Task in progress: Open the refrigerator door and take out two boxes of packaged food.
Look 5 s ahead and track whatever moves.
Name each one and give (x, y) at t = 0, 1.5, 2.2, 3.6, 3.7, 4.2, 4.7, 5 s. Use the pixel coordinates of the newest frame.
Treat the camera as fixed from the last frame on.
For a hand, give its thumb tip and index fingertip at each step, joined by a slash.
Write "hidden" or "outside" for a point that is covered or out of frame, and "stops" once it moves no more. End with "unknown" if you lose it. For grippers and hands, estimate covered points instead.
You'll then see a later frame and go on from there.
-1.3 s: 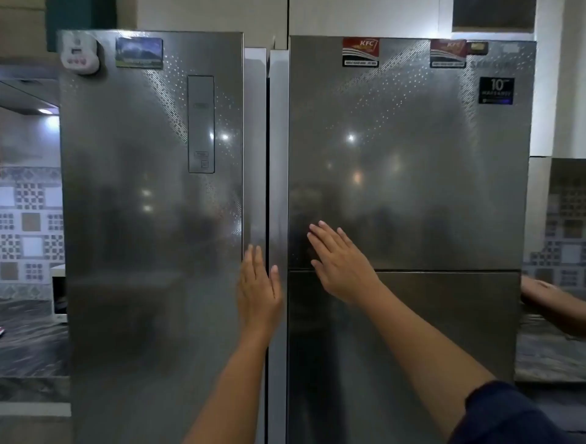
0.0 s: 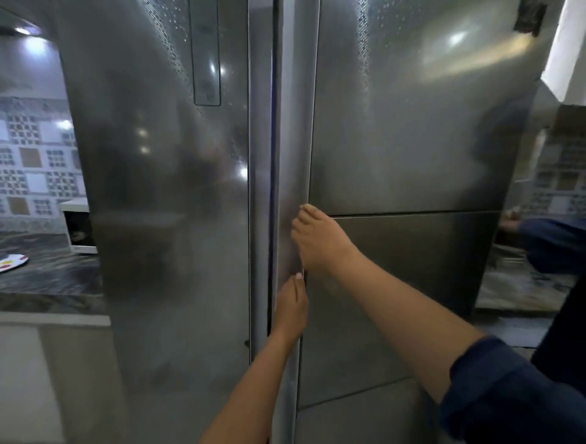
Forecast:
steel refrigerator door with bottle shelves: (403, 220) outside outside (488, 215) stops
left hand: (299, 274)/(315, 280) outside/(560, 182) outside (320, 206)/(313, 195) (317, 208)/(308, 201) (325, 219)/(311, 226) (339, 225)/(323, 222) (337, 231)/(322, 218)
right hand: (294, 248)/(291, 222) outside outside (366, 218)/(367, 203) (364, 217)/(368, 205) (344, 226)/(363, 222) stops

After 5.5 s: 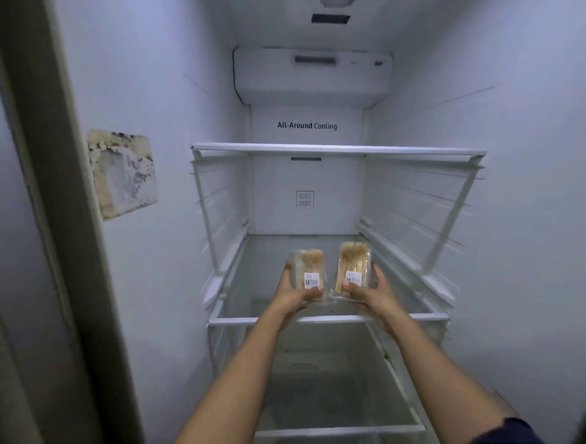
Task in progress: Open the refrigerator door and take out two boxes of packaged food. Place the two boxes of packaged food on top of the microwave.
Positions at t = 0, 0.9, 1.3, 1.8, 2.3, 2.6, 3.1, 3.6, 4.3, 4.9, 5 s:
clear plastic box of packaged food: (310, 274) hidden hidden hidden hidden outside outside outside outside outside outside
clear plastic box of packaged food: (353, 270) hidden hidden hidden hidden outside outside outside outside outside outside

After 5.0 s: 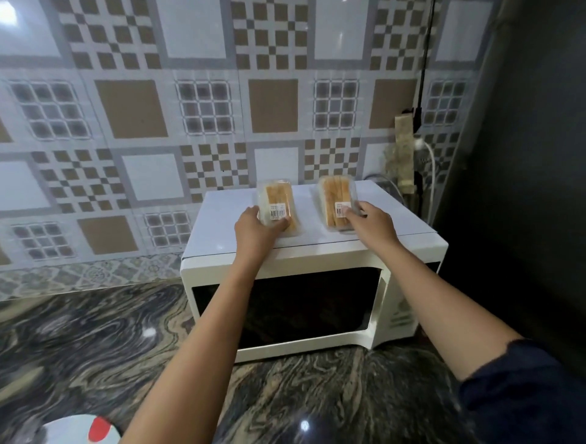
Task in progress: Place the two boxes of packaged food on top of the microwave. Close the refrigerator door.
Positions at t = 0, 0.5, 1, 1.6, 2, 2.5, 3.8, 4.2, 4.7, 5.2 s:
left hand: (287, 218)/(268, 213) (278, 218)/(260, 207) (447, 295)/(421, 256) unknown
right hand: (346, 206)/(347, 207) (377, 228)/(369, 226) outside unknown

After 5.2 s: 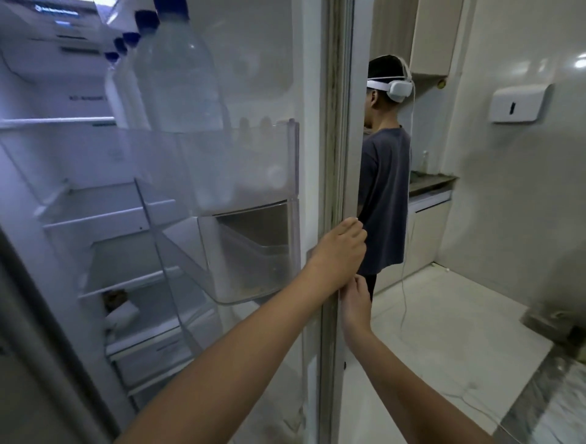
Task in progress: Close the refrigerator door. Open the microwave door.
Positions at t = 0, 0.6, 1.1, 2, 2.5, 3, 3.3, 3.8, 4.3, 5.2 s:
steel refrigerator door with bottle shelves: (256, 247) (148, 296) (114, 240) (111, 162) (107, 162) (120, 175) (120, 175) hidden hidden hidden
left hand: (356, 252)/(357, 239) (168, 325)/(185, 301) (39, 224)/(38, 190) (17, 163)/outside (32, 162)/(11, 130) outside outside outside outside outside
right hand: (348, 276)/(339, 275) (180, 333)/(178, 336) (100, 257)/(94, 245) (76, 158)/(65, 124) (82, 163)/(72, 128) (65, 214)/(60, 184) outside outside outside outside

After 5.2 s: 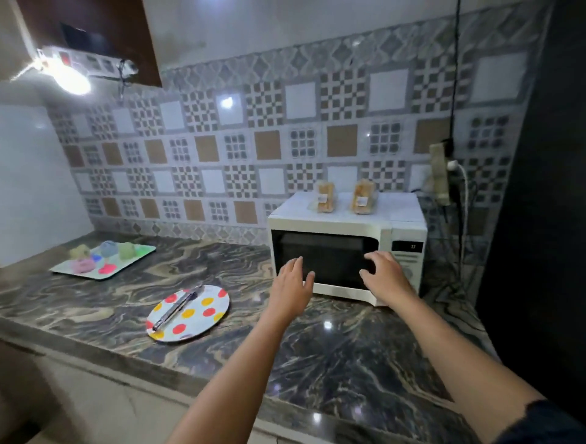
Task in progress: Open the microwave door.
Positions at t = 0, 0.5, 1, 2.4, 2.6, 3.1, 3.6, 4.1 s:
white microwave door with dark window: (325, 260) (325, 260) (325, 260) (317, 268) (310, 276) (267, 287) (244, 282) (247, 283)
left hand: (312, 270)/(299, 254) (385, 255)/(379, 266) (379, 257)/(382, 266) (369, 282)/(359, 292) (351, 296)/(345, 308) (243, 326)/(253, 330) (178, 317)/(194, 323) (174, 317)/(180, 310)
right hand: (362, 269)/(365, 255) (415, 235)/(410, 223) (408, 233)/(403, 227) (388, 235)/(391, 235) (367, 253)/(364, 248) (245, 293)/(248, 287) (179, 290)/(181, 277) (182, 288)/(180, 271)

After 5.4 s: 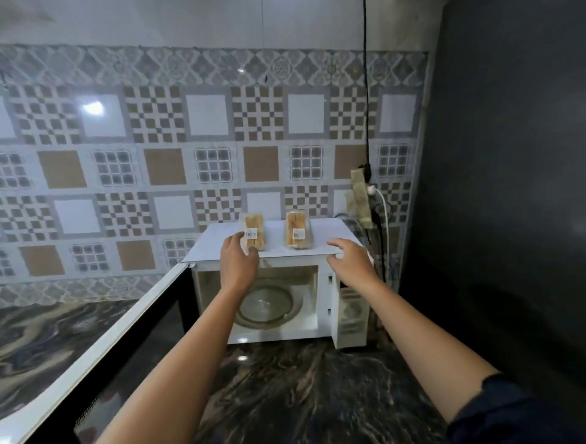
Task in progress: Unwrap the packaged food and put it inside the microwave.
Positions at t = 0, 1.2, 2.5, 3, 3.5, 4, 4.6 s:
clear plastic box of packaged food: (253, 231) (259, 229) (270, 423) (266, 424) (265, 428) (266, 426) (266, 422)
clear plastic box of packaged food: (298, 229) (287, 225) (335, 420) (335, 411) (332, 415) stops
left hand: (251, 245)/(241, 230) (274, 244)/(258, 233) outside/(254, 406) (274, 443)/(248, 416) outside/(246, 440) outside outside
right hand: (328, 253)/(328, 240) (283, 238)/(292, 218) (332, 441)/(348, 397) (330, 428)/(351, 397) (306, 428)/(300, 407) outside outside

